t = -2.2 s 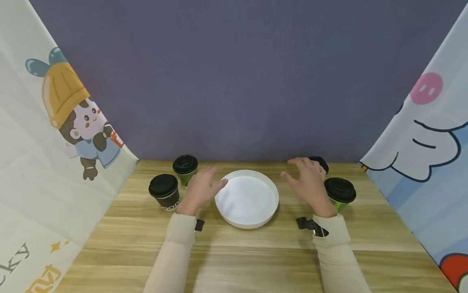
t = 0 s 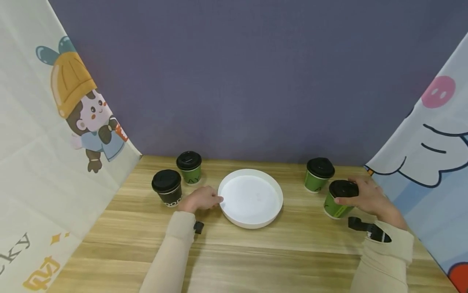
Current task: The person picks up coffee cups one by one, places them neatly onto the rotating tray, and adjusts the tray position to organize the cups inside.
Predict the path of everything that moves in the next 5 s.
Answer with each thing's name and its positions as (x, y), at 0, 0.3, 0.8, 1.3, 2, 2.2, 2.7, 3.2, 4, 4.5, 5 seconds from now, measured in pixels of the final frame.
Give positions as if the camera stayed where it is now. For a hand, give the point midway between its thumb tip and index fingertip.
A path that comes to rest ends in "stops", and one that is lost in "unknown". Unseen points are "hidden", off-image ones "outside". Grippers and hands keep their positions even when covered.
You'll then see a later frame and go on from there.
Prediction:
green cup with black lid: (341, 199) (341, 199) (341, 199) (338, 183) (324, 174) (320, 172) (309, 174) (297, 174) (279, 179) (273, 182) (264, 187)
right hand: (347, 189) (347, 190) (347, 190) (342, 174) (327, 166) (324, 163) (314, 165) (301, 167) (282, 173) (275, 176) (264, 181)

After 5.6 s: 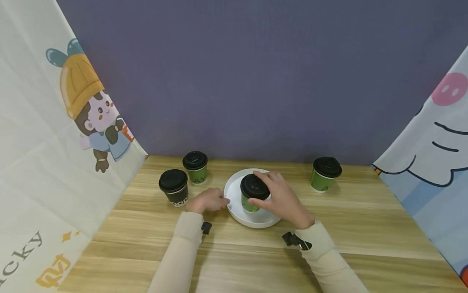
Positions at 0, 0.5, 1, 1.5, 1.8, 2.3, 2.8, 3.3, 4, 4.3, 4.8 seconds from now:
green cup with black lid: (254, 193) (250, 195) (248, 194) (248, 194) (248, 193) (248, 193) (247, 192) (245, 190) (247, 185) (247, 185) (244, 188)
left hand: (228, 206) (228, 206) (228, 206) (228, 208) (227, 208) (227, 206) (226, 203) (226, 198) (228, 192) (230, 201) (229, 207)
right hand: (253, 187) (248, 190) (247, 189) (246, 188) (249, 185) (287, 168) (318, 164) (329, 166) (327, 164) (327, 164) (327, 169)

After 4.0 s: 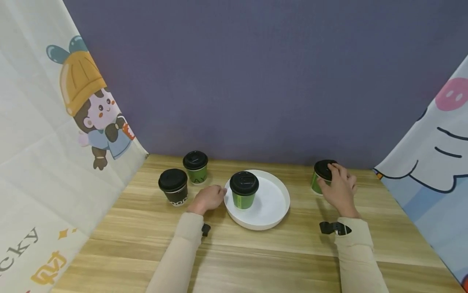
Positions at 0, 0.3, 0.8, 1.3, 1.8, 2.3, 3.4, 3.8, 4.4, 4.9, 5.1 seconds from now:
green cup with black lid: (325, 177) (325, 177) (325, 177) (323, 185) (318, 186) (318, 186) (319, 188) (320, 189) (319, 187) (317, 182) (315, 179)
left hand: (225, 196) (227, 204) (225, 210) (225, 202) (221, 197) (219, 197) (222, 214) (222, 209) (221, 203) (220, 198) (218, 200)

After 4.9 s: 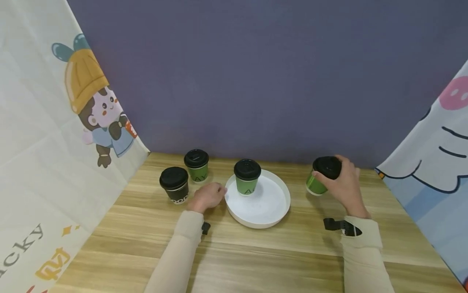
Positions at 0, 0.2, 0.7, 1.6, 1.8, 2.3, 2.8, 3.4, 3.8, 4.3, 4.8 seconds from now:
green cup with black lid: (247, 177) (247, 177) (247, 177) (248, 176) (248, 176) (249, 175) (249, 175) (248, 174) (252, 168) stops
green cup with black lid: (324, 176) (323, 172) (322, 168) (306, 169) (303, 170) (293, 171) (279, 176) (261, 187) (256, 189) (251, 191) (248, 191)
left hand: (225, 194) (224, 196) (228, 206) (226, 204) (226, 203) (226, 201) (225, 200) (225, 199) (230, 194) (228, 193) (229, 191)
right hand: (330, 163) (329, 161) (328, 158) (313, 160) (309, 161) (298, 164) (282, 169) (260, 181) (255, 182) (251, 185) (250, 186)

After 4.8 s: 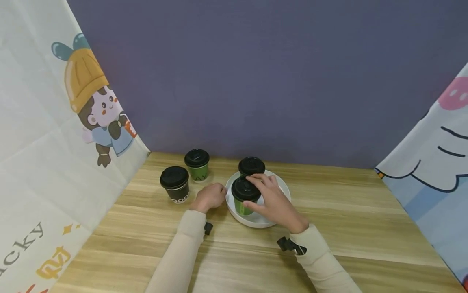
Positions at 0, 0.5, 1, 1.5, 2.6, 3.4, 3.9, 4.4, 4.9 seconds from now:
green cup with black lid: (252, 172) (252, 172) (252, 172) (253, 174) (259, 174) (259, 177) stops
green cup with black lid: (246, 195) (244, 195) (244, 195) (242, 195) (242, 190) (239, 191) (238, 188) stops
black cup with white lettering: (175, 185) (175, 185) (175, 185) (175, 185) (177, 185) (176, 186) (177, 186) (188, 186) (199, 184)
left hand: (226, 194) (227, 192) (222, 190) (215, 167) (187, 171) (185, 175) (183, 177) (194, 174) (206, 172)
right hand: (246, 191) (275, 177) (290, 191) (289, 196) (289, 194) (290, 198) (291, 202) (291, 203) (290, 198)

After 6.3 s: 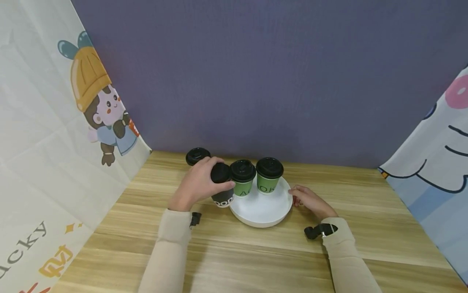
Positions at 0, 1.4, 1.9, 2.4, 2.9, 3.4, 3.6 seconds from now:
green cup with black lid: (269, 176) (277, 177) (278, 178) (274, 188) stops
green cup with black lid: (243, 177) (251, 174) (253, 173) (248, 179) stops
black cup with white lettering: (222, 185) (241, 187) (244, 189) (240, 195) (243, 198) (243, 202) (244, 203)
left hand: (230, 175) (249, 180) (253, 182) (250, 189) (252, 192) (252, 196) (253, 197)

